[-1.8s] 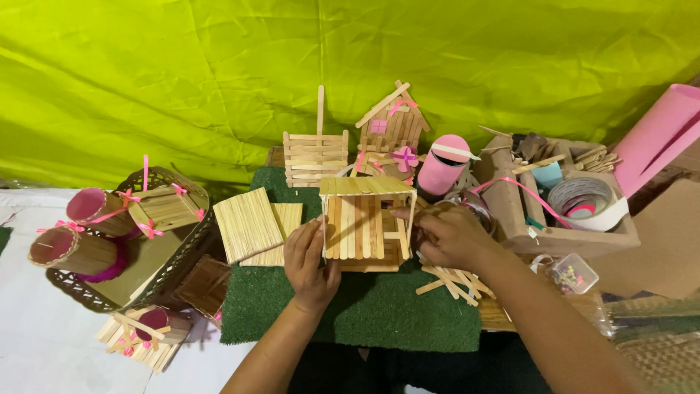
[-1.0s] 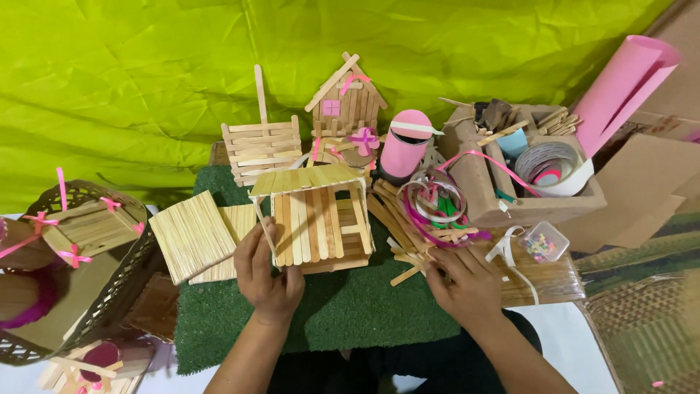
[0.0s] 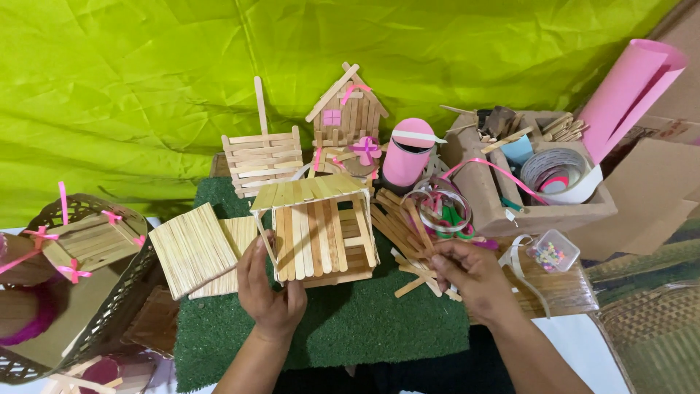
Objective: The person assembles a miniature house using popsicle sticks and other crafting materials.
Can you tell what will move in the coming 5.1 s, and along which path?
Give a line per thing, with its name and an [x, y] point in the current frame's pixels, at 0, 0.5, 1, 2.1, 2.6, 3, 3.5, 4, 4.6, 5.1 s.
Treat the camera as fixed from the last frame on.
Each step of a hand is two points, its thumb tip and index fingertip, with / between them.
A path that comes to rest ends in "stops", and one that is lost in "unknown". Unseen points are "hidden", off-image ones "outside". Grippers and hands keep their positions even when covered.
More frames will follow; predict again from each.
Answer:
popsicle-stick house frame with slatted floor: [317, 230] [324, 231] [330, 233] stops
brownish popsicle stick: [421, 230] [425, 246] [379, 269] [358, 235] stops
left hand: [279, 263]/[262, 246] [288, 264]/[269, 247] [289, 271]/[283, 245] [289, 274]/[285, 244] [291, 269]/[284, 244] [293, 268]/[285, 244] [291, 268]/[284, 245] [294, 267]/[285, 245] [288, 273]/[285, 245] [295, 267]/[286, 245]
right hand: [435, 263]/[428, 258] [440, 305]/[436, 297] [392, 337]/[388, 308] [366, 281]/[362, 260] [368, 275]/[366, 252] [367, 290]/[374, 264] [360, 268]/[370, 270] [360, 267]/[362, 265] stops

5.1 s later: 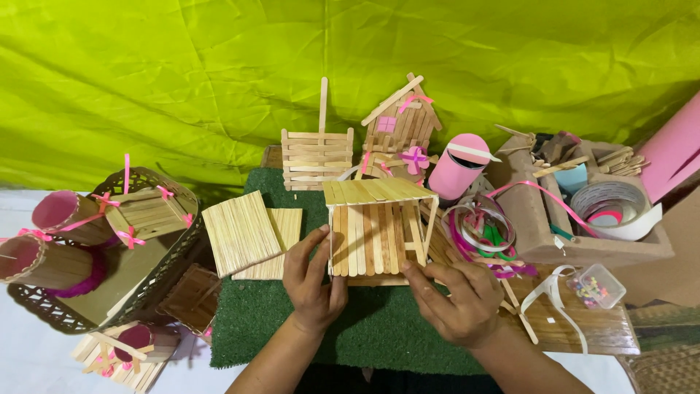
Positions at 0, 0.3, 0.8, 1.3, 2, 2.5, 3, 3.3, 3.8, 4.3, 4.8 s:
right hand: [404, 266]/[406, 264] [406, 268]/[407, 263] [461, 229]/[439, 222] [439, 223]/[408, 221] [439, 226]/[407, 218] [438, 237]/[409, 241] [406, 274]/[412, 262] [406, 264]/[408, 261] [405, 264]/[407, 260] [456, 215]/[450, 227] [435, 225]/[417, 206]

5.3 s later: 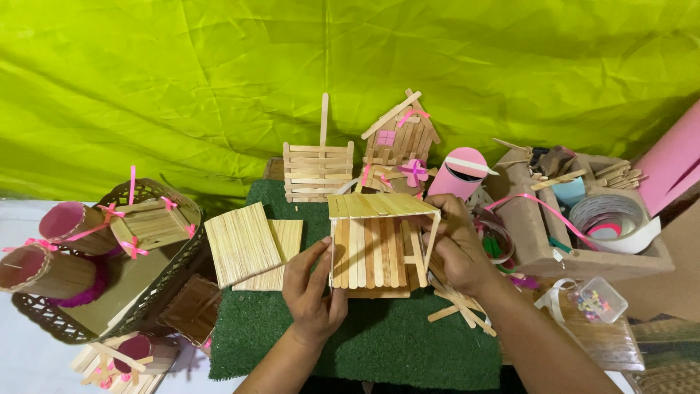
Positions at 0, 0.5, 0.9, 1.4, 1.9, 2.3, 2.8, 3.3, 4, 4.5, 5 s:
left hand: [336, 272]/[331, 250] [331, 275]/[332, 250] [337, 273]/[330, 251] [335, 273]/[331, 250] [340, 270]/[330, 250] [336, 271]/[331, 251] [331, 275]/[332, 250] [328, 273]/[322, 254] [326, 274]/[316, 249] stops
right hand: [428, 236]/[412, 216] [434, 246]/[414, 207] [437, 238]/[414, 192] [439, 229]/[420, 189] [442, 223]/[418, 187] [447, 210]/[434, 170] [483, 224]/[444, 233] [463, 287]/[462, 277] [428, 266]/[439, 241] [444, 281]/[440, 253] [455, 250]/[453, 262]

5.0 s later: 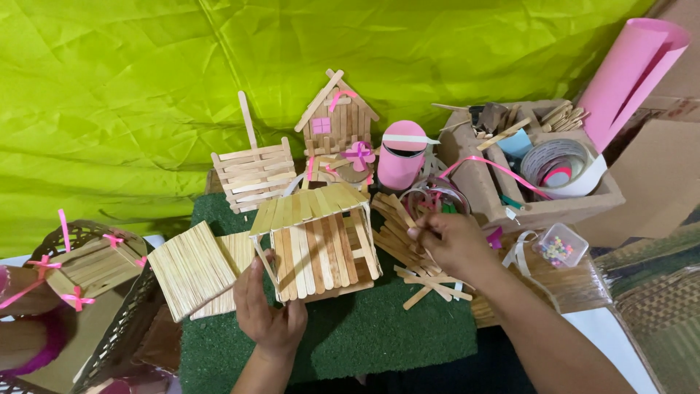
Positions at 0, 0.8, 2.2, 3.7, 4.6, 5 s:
light wooden popsicle stick: hidden hidden [404, 241] hidden [395, 296] [405, 291]
right hand: [409, 232]/[411, 243] [403, 266]/[398, 254] [404, 242]/[395, 218] [396, 272]/[395, 262] [407, 371]/[384, 283] [386, 362]/[394, 313]

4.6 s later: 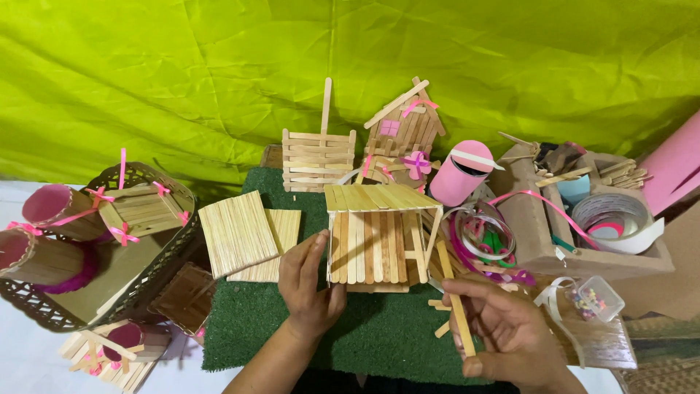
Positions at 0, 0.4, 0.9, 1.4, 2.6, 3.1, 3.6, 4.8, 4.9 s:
light wooden popsicle stick: [456, 298] [465, 297] [420, 260] [416, 245] [415, 248] [415, 246] [418, 246] [433, 234] [433, 234]
right hand: [460, 370]/[444, 284] [432, 359]/[450, 314] [426, 310]/[419, 278] [415, 287]/[410, 254] [413, 288]/[424, 273] [413, 278]/[416, 266] [409, 276]/[415, 252] [384, 282]/[395, 234] [385, 283]/[396, 234]

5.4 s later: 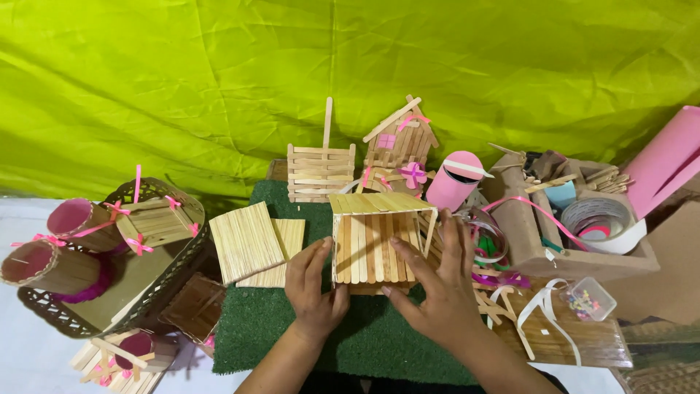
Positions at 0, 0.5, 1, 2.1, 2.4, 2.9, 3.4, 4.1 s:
popsicle-stick house frame with slatted floor: [381, 242] [378, 240] [379, 239] [381, 221] [376, 218] [380, 219] [384, 216] [385, 214]
left hand: [338, 268]/[326, 246] [341, 265]/[325, 238] [335, 266]/[331, 239] [342, 248]/[338, 225] [340, 251]/[334, 225] [344, 252]/[337, 219] stops
right hand: [385, 290]/[393, 241] [384, 289]/[396, 241] [387, 286]/[401, 239] [406, 263]/[424, 286] stops

